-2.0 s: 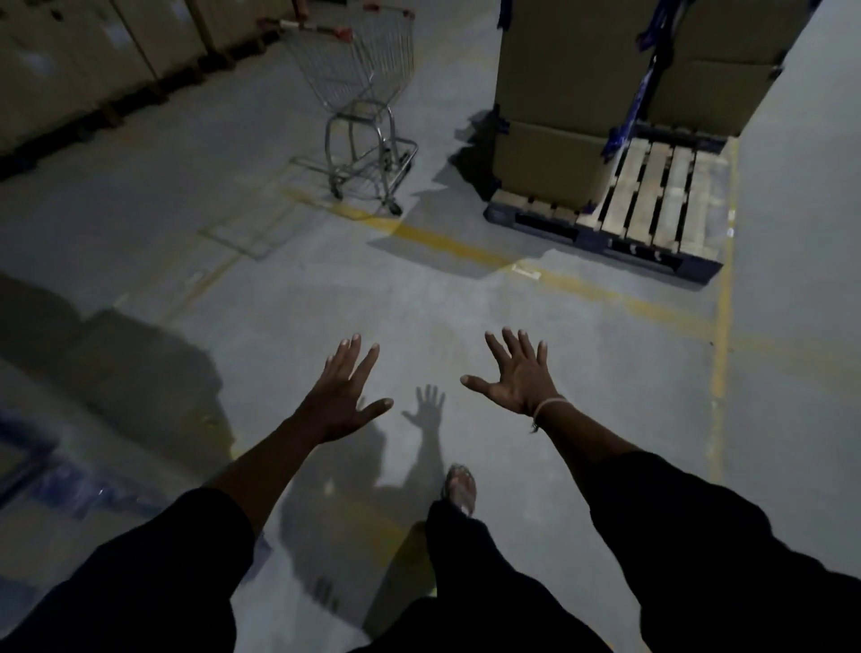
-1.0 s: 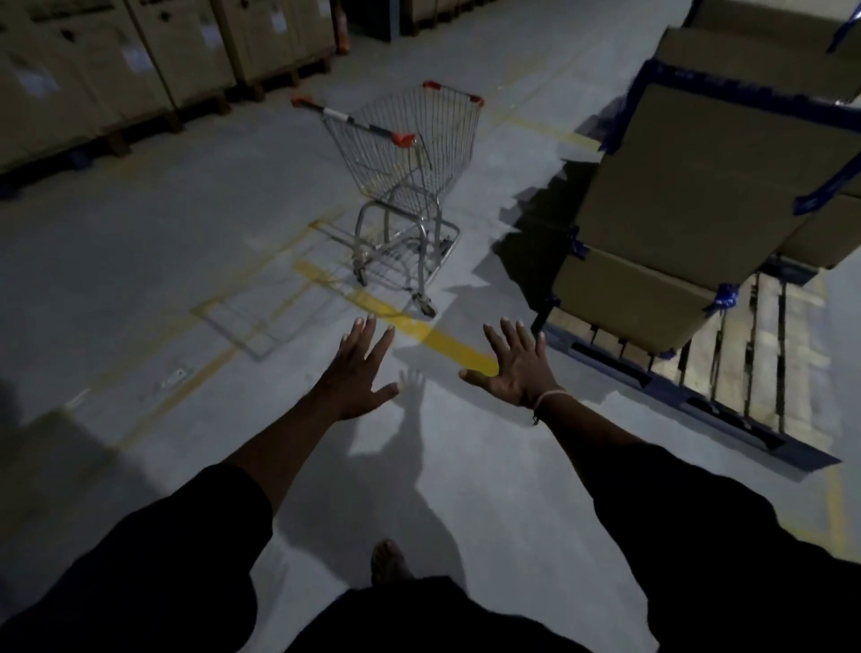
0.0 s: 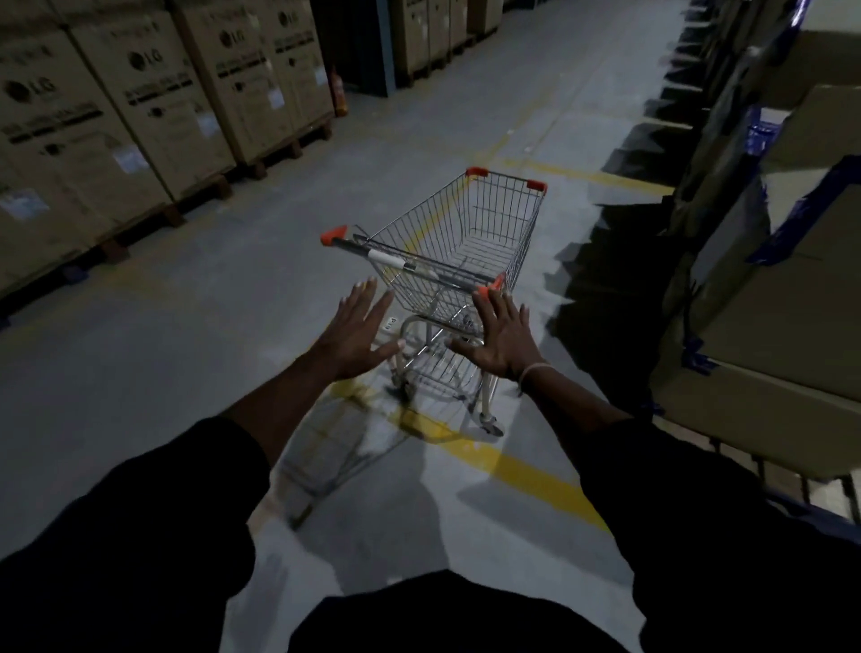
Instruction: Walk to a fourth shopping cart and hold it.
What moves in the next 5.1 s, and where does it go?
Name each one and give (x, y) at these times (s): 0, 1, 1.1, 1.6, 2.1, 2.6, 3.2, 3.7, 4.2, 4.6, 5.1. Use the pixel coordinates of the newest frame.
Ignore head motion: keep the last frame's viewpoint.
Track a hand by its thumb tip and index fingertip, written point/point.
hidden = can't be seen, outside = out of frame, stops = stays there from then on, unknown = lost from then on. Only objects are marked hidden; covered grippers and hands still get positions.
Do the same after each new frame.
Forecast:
wire shopping cart with orange corners: (455, 256) (473, 267) (475, 269) (469, 294) (500, 331) (592, 418) (770, 647) outside outside outside hidden
left hand: (403, 343)/(388, 292) (385, 277)/(383, 268) (385, 283)/(383, 273) (361, 315)/(360, 306) (358, 362)/(357, 348) (407, 424)/(418, 402) (528, 520)/(550, 496) outside outside outside unknown
right hand: (450, 340)/(476, 295) (400, 278)/(433, 292) (400, 283)/(434, 298) (374, 308)/(410, 339) (367, 370)/(401, 409) (410, 451)/(432, 516) (524, 562)/outside outside outside unknown

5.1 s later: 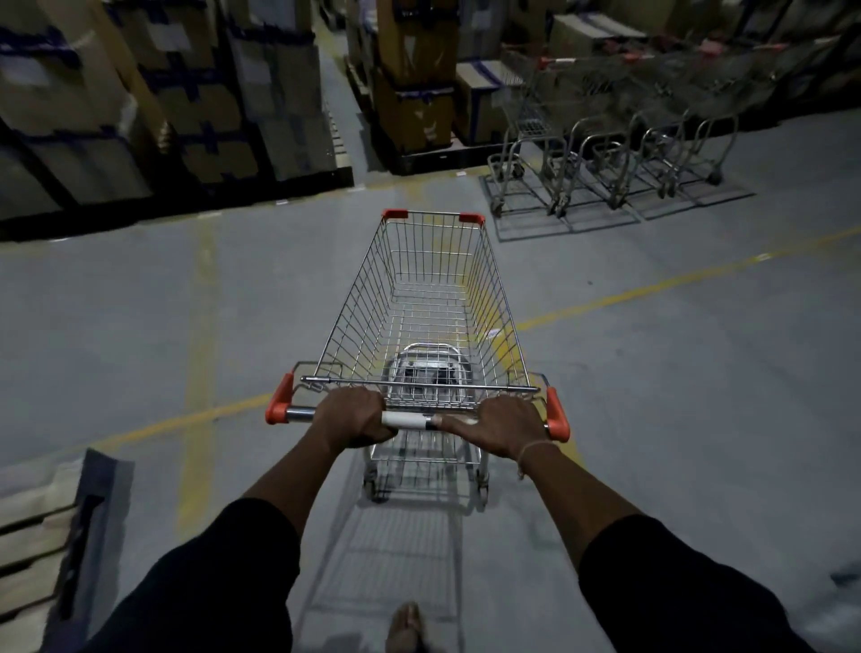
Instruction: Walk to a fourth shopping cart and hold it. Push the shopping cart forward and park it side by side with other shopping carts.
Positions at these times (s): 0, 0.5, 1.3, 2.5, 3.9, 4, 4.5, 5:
wire shopping cart with orange corners: (428, 320) (450, 236) (473, 145) (475, 74) (455, 56) (455, 55) (459, 54) (464, 55)
left hand: (395, 428)/(372, 414) (427, 304)/(410, 297) (466, 185)/(451, 185) (473, 97)/(467, 97) (460, 76)/(454, 74) (459, 75)/(454, 75) (499, 65)/(487, 69) (503, 67)/(492, 72)
right hand: (437, 422)/(492, 434) (460, 286)/(502, 302) (491, 166)/(520, 176) (500, 78)/(519, 85) (482, 54)/(499, 61) (483, 54)/(499, 60) (490, 52)/(497, 66) (501, 54)/(511, 69)

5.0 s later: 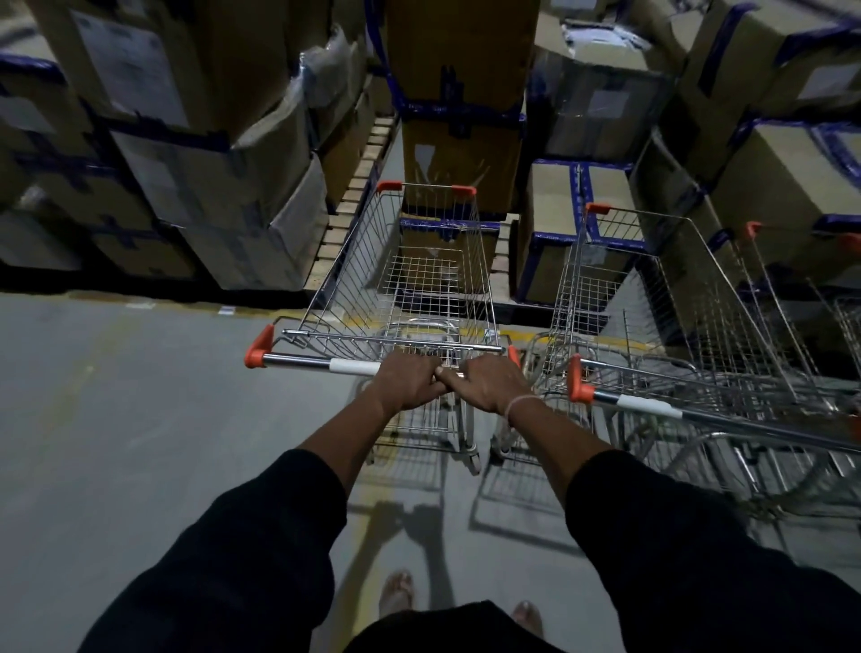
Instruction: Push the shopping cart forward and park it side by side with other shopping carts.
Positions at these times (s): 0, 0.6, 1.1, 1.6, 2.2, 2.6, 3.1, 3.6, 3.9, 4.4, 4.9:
wire shopping cart with orange corners: (643, 330) (644, 326) (633, 318) (600, 303) (594, 304) (595, 302) (603, 307) (606, 302) (608, 306) (617, 309) (629, 309)
wire shopping cart with orange corners: (814, 337) (814, 337) (814, 337) (814, 337) (814, 337) (814, 337) (814, 337) (814, 337) (814, 337) outside outside
left hand: (451, 380)/(428, 375) (615, 408)/(599, 375) (622, 395)/(598, 371) (588, 382)/(563, 364) (547, 379)/(521, 354) (545, 371)/(513, 343) (543, 361)/(517, 344) (553, 369)/(536, 344) (648, 406)/(626, 389) outside/(846, 428) outside
right hand: (439, 364)/(471, 391) (626, 364)/(638, 381) (665, 380)/(679, 424) (625, 360)/(645, 402) (607, 365)/(627, 401) (538, 357)/(557, 391) (538, 363)/(562, 401) (573, 386)/(579, 374) (672, 411)/(675, 382) outside outside

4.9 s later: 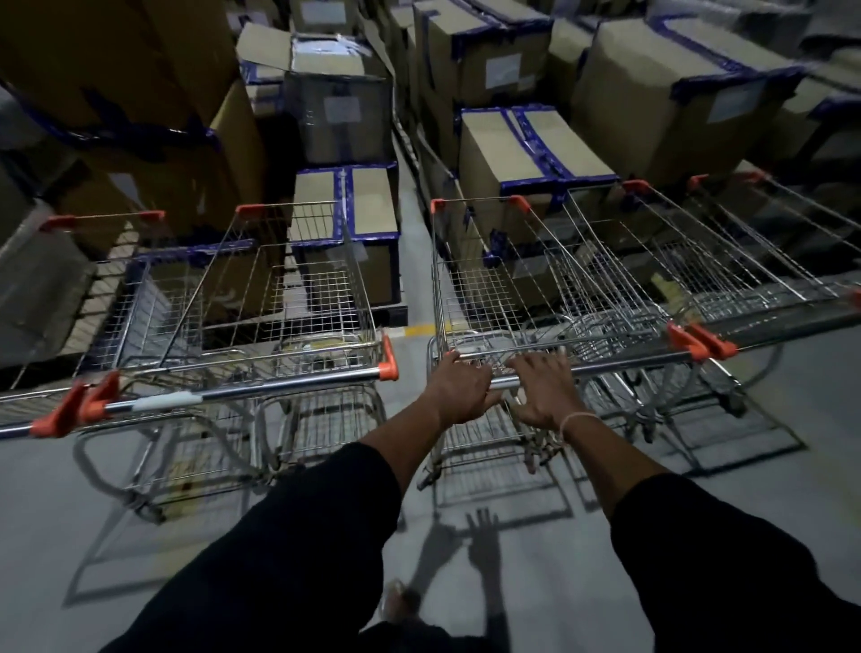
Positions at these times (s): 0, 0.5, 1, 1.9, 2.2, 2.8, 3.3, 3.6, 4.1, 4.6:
wire shopping cart with orange corners: (525, 294) (506, 288) (482, 278) (466, 280) (466, 280) (465, 284) (463, 282) (463, 286) stops
left hand: (500, 392)/(480, 371) (483, 377)/(460, 363) (451, 364)/(434, 350) (442, 366)/(418, 362) (459, 370)/(430, 347) (462, 371)/(452, 360) (556, 355)/(517, 345) (674, 347)/(648, 327) (759, 350)/(715, 347) (743, 344)/(697, 347)
right hand: (507, 402)/(508, 364) (520, 375)/(520, 354) (485, 352)/(500, 343) (473, 355)/(492, 356) (488, 358)/(492, 345) (541, 351)/(536, 345) (580, 337)/(575, 325) (699, 302)/(693, 300) (779, 318)/(773, 346) (764, 326)/(752, 335)

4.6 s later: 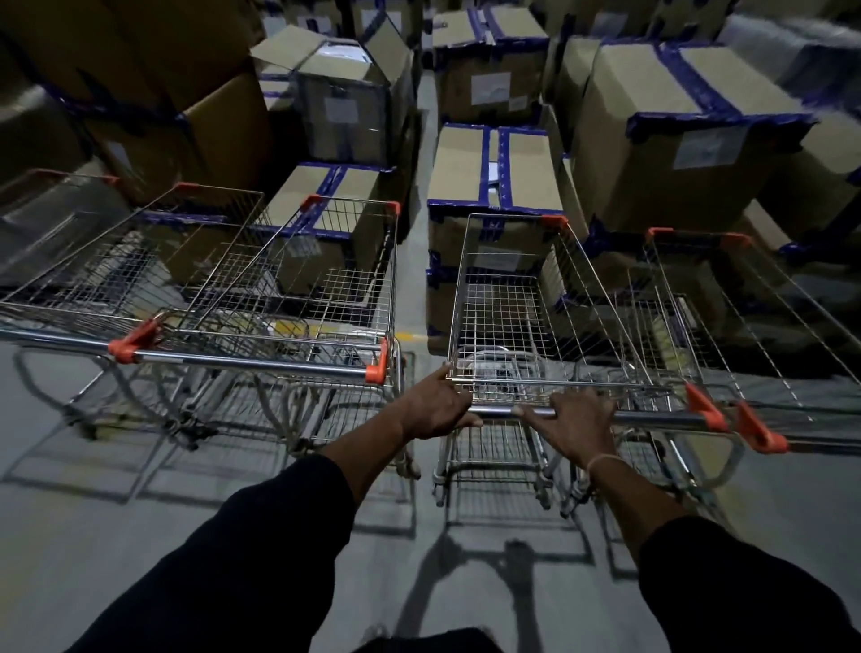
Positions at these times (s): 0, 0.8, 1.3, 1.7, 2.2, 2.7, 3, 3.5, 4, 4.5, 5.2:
wire shopping cart with orange corners: (538, 326) (513, 317) stops
wire shopping cart with orange corners: (760, 343) (760, 343) (760, 343) (760, 343) (760, 343) (767, 344) (762, 346) (738, 338) (713, 330) (729, 341) (733, 340)
left hand: (483, 420)/(455, 410) (424, 403)/(407, 379) (420, 405)/(405, 385) (423, 405)/(405, 381) (550, 416)/(522, 379) (795, 461)/(756, 410) (811, 458)/(776, 435) (762, 435)/(739, 435) (732, 431)/(714, 406) (723, 431)/(708, 412) (733, 432)/(709, 414)
right hand: (516, 406)/(550, 417) (472, 406)/(506, 390) (467, 406)/(505, 405) (469, 406)/(508, 395) (587, 397)/(606, 385) (774, 412)/(774, 413) (818, 418)/(816, 447) (774, 426)/(771, 427) (760, 427)/(750, 414) (746, 431)/(751, 419) (744, 430)/(749, 417)

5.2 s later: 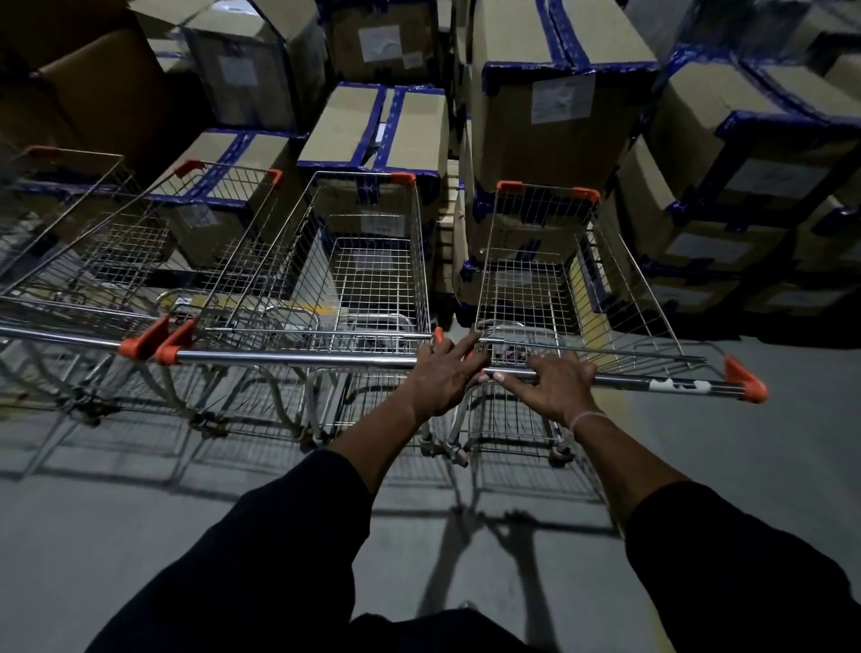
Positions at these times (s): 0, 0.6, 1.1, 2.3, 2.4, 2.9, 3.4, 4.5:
wire shopping cart with orange corners: (161, 263) (161, 263) (161, 263) (161, 263) (161, 263) (146, 260) (118, 258) (59, 255)
wire shopping cart with orange corners: (565, 294) (571, 291) (564, 300) (455, 288) stops
left hand: (487, 376)/(482, 361) (488, 374)/(484, 358) (435, 376)/(432, 346) (25, 393)/(29, 353) (26, 378)/(32, 342) outside/(44, 310) (28, 332)/(42, 322) (184, 358)/(201, 343)
right hand: (496, 374)/(529, 364) (501, 371)/(531, 366) (469, 371)/(491, 356) (103, 372)/(149, 324) (93, 363)/(141, 322) (103, 347)/(134, 322) (104, 345)/(146, 336) (222, 357)/(274, 347)

